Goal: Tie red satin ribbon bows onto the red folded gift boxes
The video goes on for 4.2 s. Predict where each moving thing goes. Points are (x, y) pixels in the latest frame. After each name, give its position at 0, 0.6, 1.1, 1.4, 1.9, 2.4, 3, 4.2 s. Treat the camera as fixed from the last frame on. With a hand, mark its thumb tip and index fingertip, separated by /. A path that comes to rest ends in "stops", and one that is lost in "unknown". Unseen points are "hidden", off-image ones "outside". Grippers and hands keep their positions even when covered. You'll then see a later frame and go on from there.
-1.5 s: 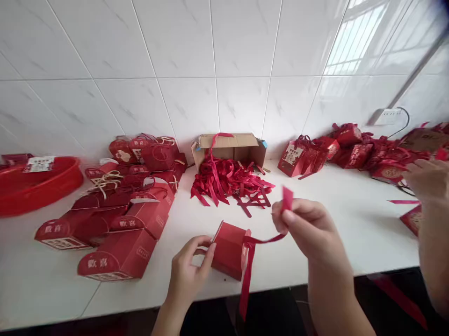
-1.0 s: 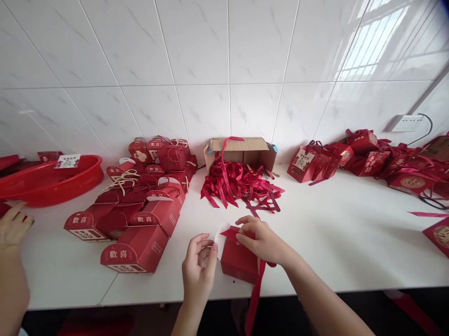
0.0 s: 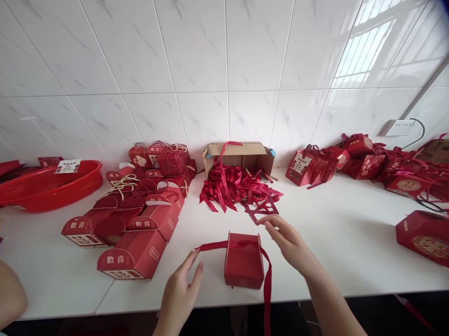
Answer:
red satin ribbon: (246, 244) (259, 252) (260, 250) (259, 249) (247, 244) (249, 244) (275, 239) (276, 235)
left hand: (202, 265)/(199, 249) (222, 263)/(227, 256) (221, 248)/(226, 241) (211, 241)/(215, 235) (203, 239)/(206, 235) (200, 239)/(196, 239) (216, 217)/(214, 213) (226, 210)/(224, 209)
right hand: (267, 221)/(258, 224) (269, 264)/(266, 256) (290, 266)/(292, 266) (282, 298)/(276, 291) (282, 272)/(282, 256) (301, 240)/(302, 240) (289, 210)/(288, 211) (285, 206)/(280, 208)

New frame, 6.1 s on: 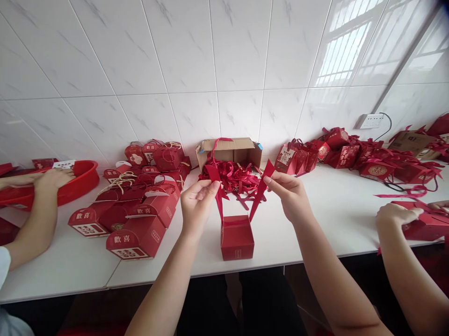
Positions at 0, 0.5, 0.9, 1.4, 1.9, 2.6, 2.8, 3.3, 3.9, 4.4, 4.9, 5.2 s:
red satin ribbon: (258, 198) (257, 195) (237, 185) (231, 198) (237, 198) (238, 228) stops
left hand: (218, 185)/(217, 185) (218, 184)/(218, 185) (236, 190)/(233, 192) (227, 188)/(228, 182) (214, 197)/(210, 178) (195, 233)/(194, 228) (229, 234)/(227, 216) (236, 233)/(238, 220) (223, 226)/(222, 214) (227, 228)/(223, 215) (237, 239)/(237, 218) (225, 229)/(223, 215)
right hand: (265, 179)/(263, 182) (264, 177)/(261, 181) (239, 191)/(231, 189) (247, 191)/(232, 197) (268, 195)/(259, 193) (299, 227)/(307, 217) (260, 229)/(255, 217) (245, 231)/(238, 222) (248, 228)/(244, 216) (245, 232)/(239, 223) stops

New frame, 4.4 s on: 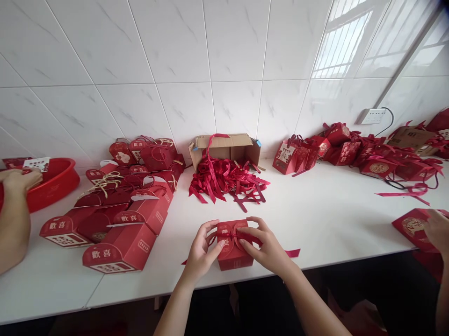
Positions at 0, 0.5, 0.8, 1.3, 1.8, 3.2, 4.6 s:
red satin ribbon: (234, 236) (234, 236) (234, 235) (234, 237) (234, 237) (234, 231) (237, 227)
left hand: (223, 238)/(219, 222) (235, 250)/(235, 225) (222, 239)/(219, 222) (226, 242)/(213, 245) (226, 246)/(214, 239) (221, 239)/(219, 229) (231, 199)/(227, 200)
right hand: (243, 241)/(237, 231) (244, 242)/(237, 231) (242, 240)/(238, 230) (245, 234)/(243, 224) (250, 228)/(252, 236) (237, 231)/(236, 235) (233, 232)/(236, 249)

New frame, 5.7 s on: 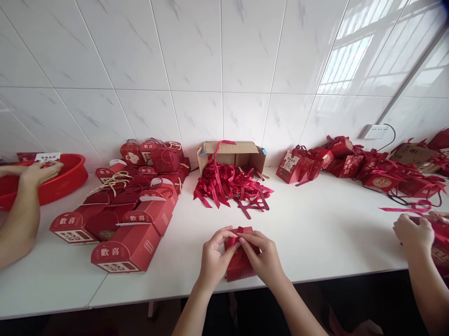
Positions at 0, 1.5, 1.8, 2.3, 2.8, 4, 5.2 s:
red satin ribbon: (235, 238) (244, 242) (243, 243) (241, 238) (233, 242) (235, 247) (245, 246)
left hand: (236, 242)/(236, 238) (238, 243)/(243, 240) (235, 241)/(241, 241) (233, 241)/(241, 244) (231, 235)/(238, 236) (235, 246)/(236, 249) (247, 242)/(232, 244)
right hand: (241, 239)/(235, 235) (247, 241)/(241, 251) (258, 242)/(255, 233) (246, 236)/(243, 229) (257, 243)/(231, 241) (251, 249)/(234, 254) (258, 236)/(258, 241)

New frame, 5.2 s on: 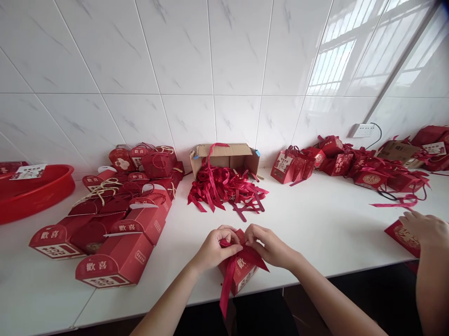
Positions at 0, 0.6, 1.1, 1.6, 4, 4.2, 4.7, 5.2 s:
red folded gift box: (238, 265) (239, 264) (240, 268) (241, 269) (355, 182) stops
red satin ribbon: (239, 252) (240, 251) (243, 252) (243, 253) (359, 174) stops
red folded gift box: (117, 260) (117, 260) (117, 260) (117, 260) (146, 261) (199, 260) (212, 249) (212, 248)
left hand: (241, 248)/(227, 251) (242, 254)/(237, 249) (241, 249)/(240, 247) (242, 249)/(239, 251) (167, 271)/(106, 266) (189, 273)/(166, 250) (199, 268)/(199, 250) (201, 268)/(201, 251)
right hand: (253, 241)/(252, 246) (256, 236)/(261, 243) (253, 239)/(259, 247) (253, 241)/(260, 248) (302, 242)/(306, 234) (301, 241)/(304, 233) (245, 233)/(240, 218) (257, 212)/(257, 212)

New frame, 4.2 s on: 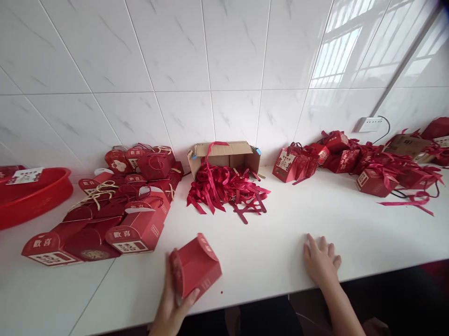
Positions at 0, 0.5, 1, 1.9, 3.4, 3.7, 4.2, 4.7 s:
red folded gift box: (195, 268) (209, 255) (210, 254) (210, 257) (209, 261) (205, 259) (211, 264) (217, 268)
red satin ribbon: hidden hidden (259, 205) (316, 257) (259, 252) (235, 245) (230, 248) (214, 242)
left hand: (186, 282)/(160, 258) (196, 275)/(196, 255) (198, 276)/(199, 257) (204, 260)/(208, 250) (208, 239)/(214, 239) (196, 247)/(191, 231) (193, 256)/(188, 248) (197, 263)/(192, 254)
right hand: (303, 244)/(306, 235) (245, 236)/(240, 219) (257, 213)/(257, 214) (365, 228)/(353, 224) (222, 239)/(219, 236) (248, 227)/(243, 230) (223, 230)/(223, 241) (212, 241)/(211, 251)

